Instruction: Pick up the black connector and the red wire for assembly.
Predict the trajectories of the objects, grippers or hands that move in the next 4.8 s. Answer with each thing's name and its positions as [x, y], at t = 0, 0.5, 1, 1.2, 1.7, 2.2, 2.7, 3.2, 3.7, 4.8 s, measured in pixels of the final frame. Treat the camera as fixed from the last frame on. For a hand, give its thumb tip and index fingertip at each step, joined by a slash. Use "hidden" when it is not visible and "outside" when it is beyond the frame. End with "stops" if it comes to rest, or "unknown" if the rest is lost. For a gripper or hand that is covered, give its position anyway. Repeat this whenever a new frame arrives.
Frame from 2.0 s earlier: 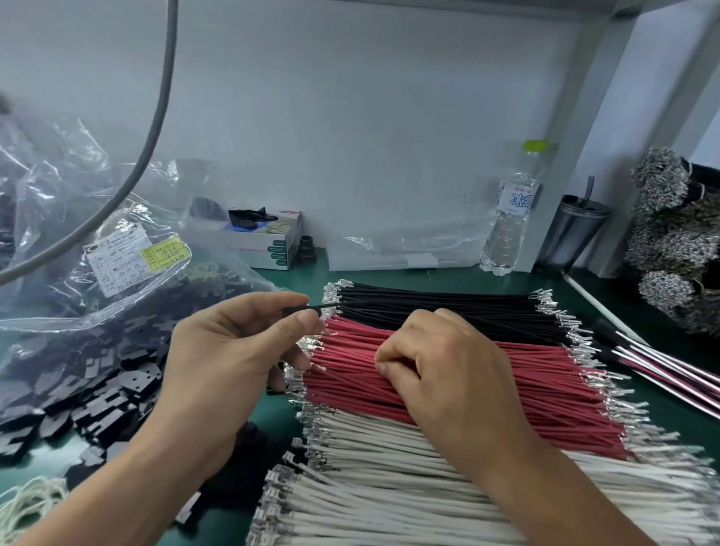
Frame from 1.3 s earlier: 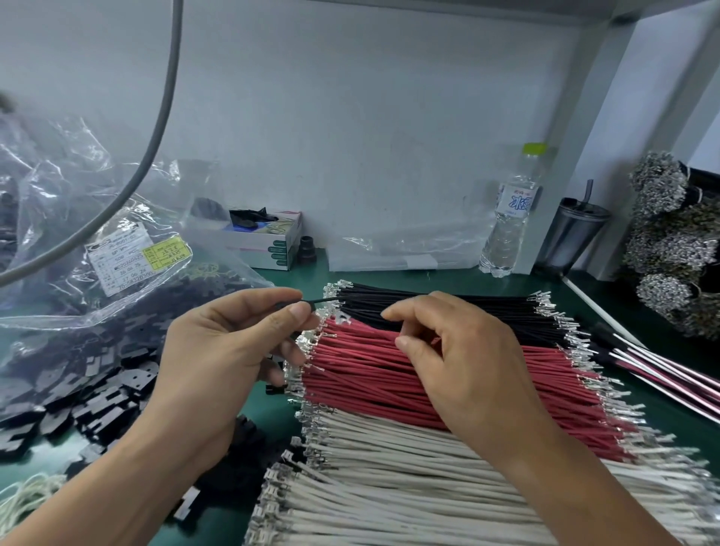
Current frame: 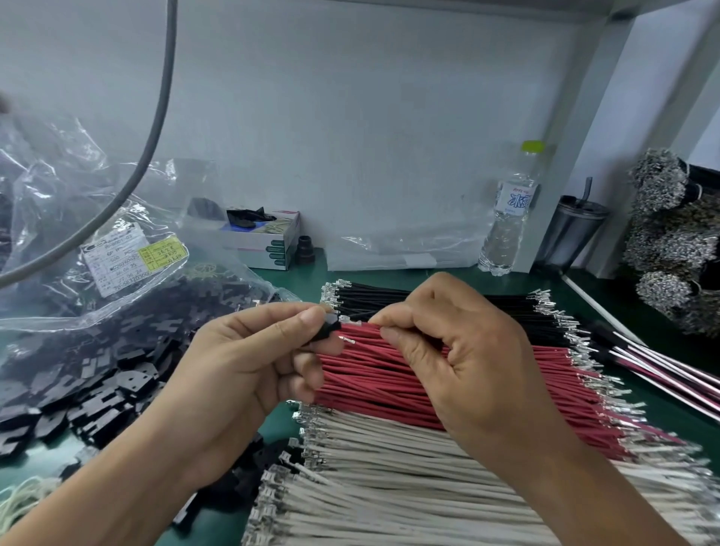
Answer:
black connector with black wire: [326, 326] [326, 339] [313, 331] [315, 342] [331, 337] [330, 346] [320, 333] [315, 331] [322, 334] [331, 356]
red wire: [495, 366] [549, 361] [519, 385] [538, 377] [531, 393] [533, 413] [485, 387] [480, 375] [475, 386] [486, 398]
white wire: hidden hidden hidden hidden hidden hidden [444, 524] [467, 372] [485, 389] [546, 414]
left hand: [317, 326]/[335, 322] [326, 328]/[338, 334] [326, 315]/[332, 326] [329, 322]/[337, 339] [325, 321]/[351, 323] [345, 366]/[348, 347] [334, 348]/[334, 335] [331, 350]/[333, 331] [334, 356]/[338, 337] [349, 378]/[347, 356]
right hand: [385, 327]/[371, 323] [400, 327]/[394, 327] [383, 330]/[372, 319] [397, 322]/[382, 314] [375, 334]/[371, 333] [370, 348]/[372, 357] [312, 513]/[307, 460] [391, 350]/[390, 363] [396, 353]/[384, 346] [381, 362]/[376, 360]

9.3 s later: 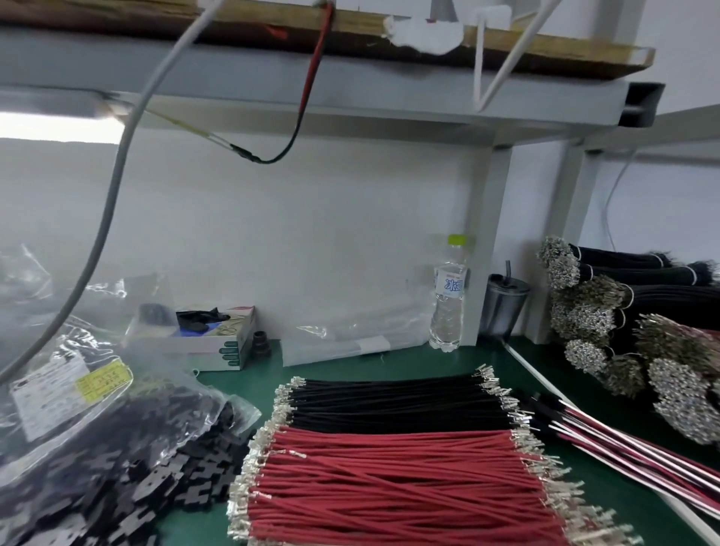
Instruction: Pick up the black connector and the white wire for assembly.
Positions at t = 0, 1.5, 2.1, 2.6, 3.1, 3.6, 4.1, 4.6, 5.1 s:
black connector: hidden hidden hidden [296, 423] [295, 440] [302, 454] [300, 465] [301, 465] [284, 431]
black wire: hidden hidden hidden [463, 412] [466, 431] [454, 443] [463, 457] [459, 458] [418, 424]

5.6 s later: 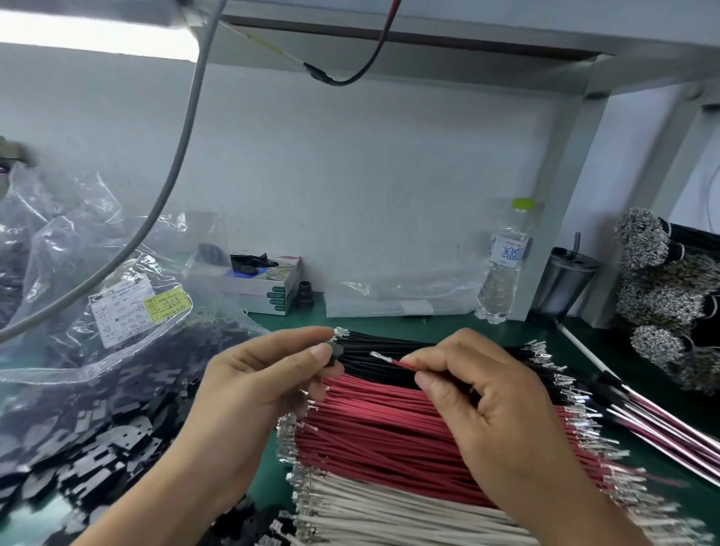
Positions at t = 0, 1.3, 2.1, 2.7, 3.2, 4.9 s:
black connector: [333, 353] [354, 385] [328, 393] [331, 389] [327, 386] hidden
black wire: [478, 366] [550, 459] [490, 438] [487, 436] [478, 433] hidden
red wire: [540, 428] [556, 454] [484, 445] [487, 444] [479, 442] hidden
white wire: hidden hidden [457, 524] [546, 472] [547, 457] hidden
left hand: [326, 363]/[330, 340] [368, 412]/[370, 373] [342, 411]/[345, 386] [342, 418]/[349, 391] [338, 413]/[342, 384] unknown
right hand: [418, 372]/[401, 367] [399, 386]/[394, 382] outside/[360, 542] [409, 404]/[392, 402] [411, 396]/[404, 395] unknown

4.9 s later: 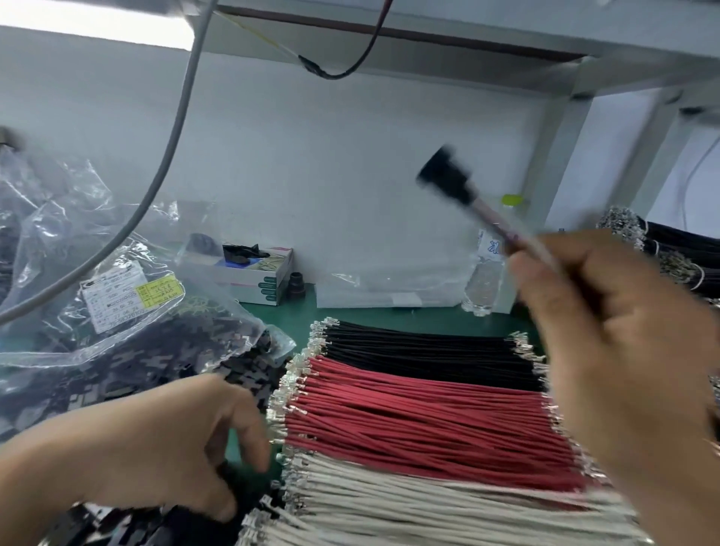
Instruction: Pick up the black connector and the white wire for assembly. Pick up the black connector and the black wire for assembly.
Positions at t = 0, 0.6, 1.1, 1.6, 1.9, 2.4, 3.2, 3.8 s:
black connector: hidden hidden hidden hidden [244, 447] [245, 401] [281, 346] [307, 358]
black wire: hidden hidden hidden hidden hidden [439, 359] [520, 343] [515, 394]

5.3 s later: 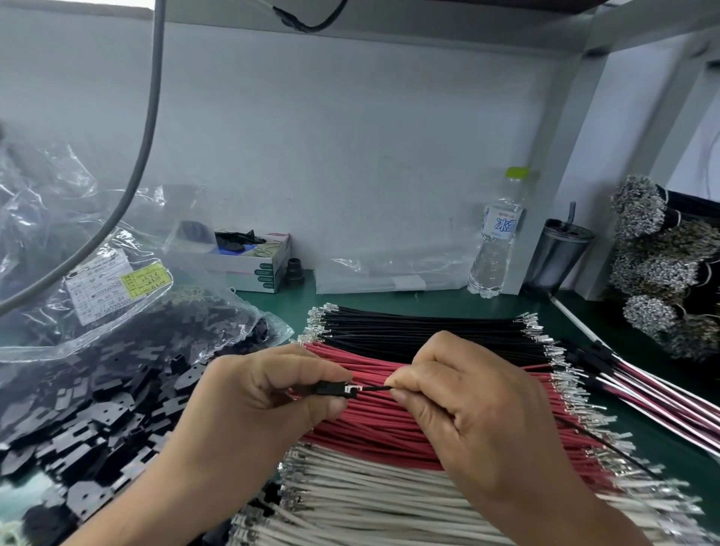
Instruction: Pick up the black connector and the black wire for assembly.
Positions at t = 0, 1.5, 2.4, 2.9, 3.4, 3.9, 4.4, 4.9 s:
black connector: [333, 390] [342, 398] [287, 328] [329, 363] [317, 374] [320, 382] [320, 384] [322, 372]
black wire: [546, 414] [540, 423] [431, 308] [509, 299] [468, 372] [473, 376] [476, 390] [480, 382]
red wire: hidden hidden [480, 397] [515, 417] [538, 408] [533, 417] [536, 421] [529, 424]
left hand: [346, 409]/[355, 378] [361, 421]/[355, 390] [283, 341]/[289, 318] [323, 363]/[335, 359] [318, 366]/[326, 368] [326, 373]/[333, 381] [329, 371]/[333, 380] [322, 357]/[338, 365]
right hand: [393, 380]/[390, 384] [375, 384]/[379, 394] [359, 352]/[351, 352] [382, 361]/[374, 355] [388, 371]/[379, 372] [376, 370]/[366, 364] [389, 370]/[374, 367] [380, 369]/[364, 362]

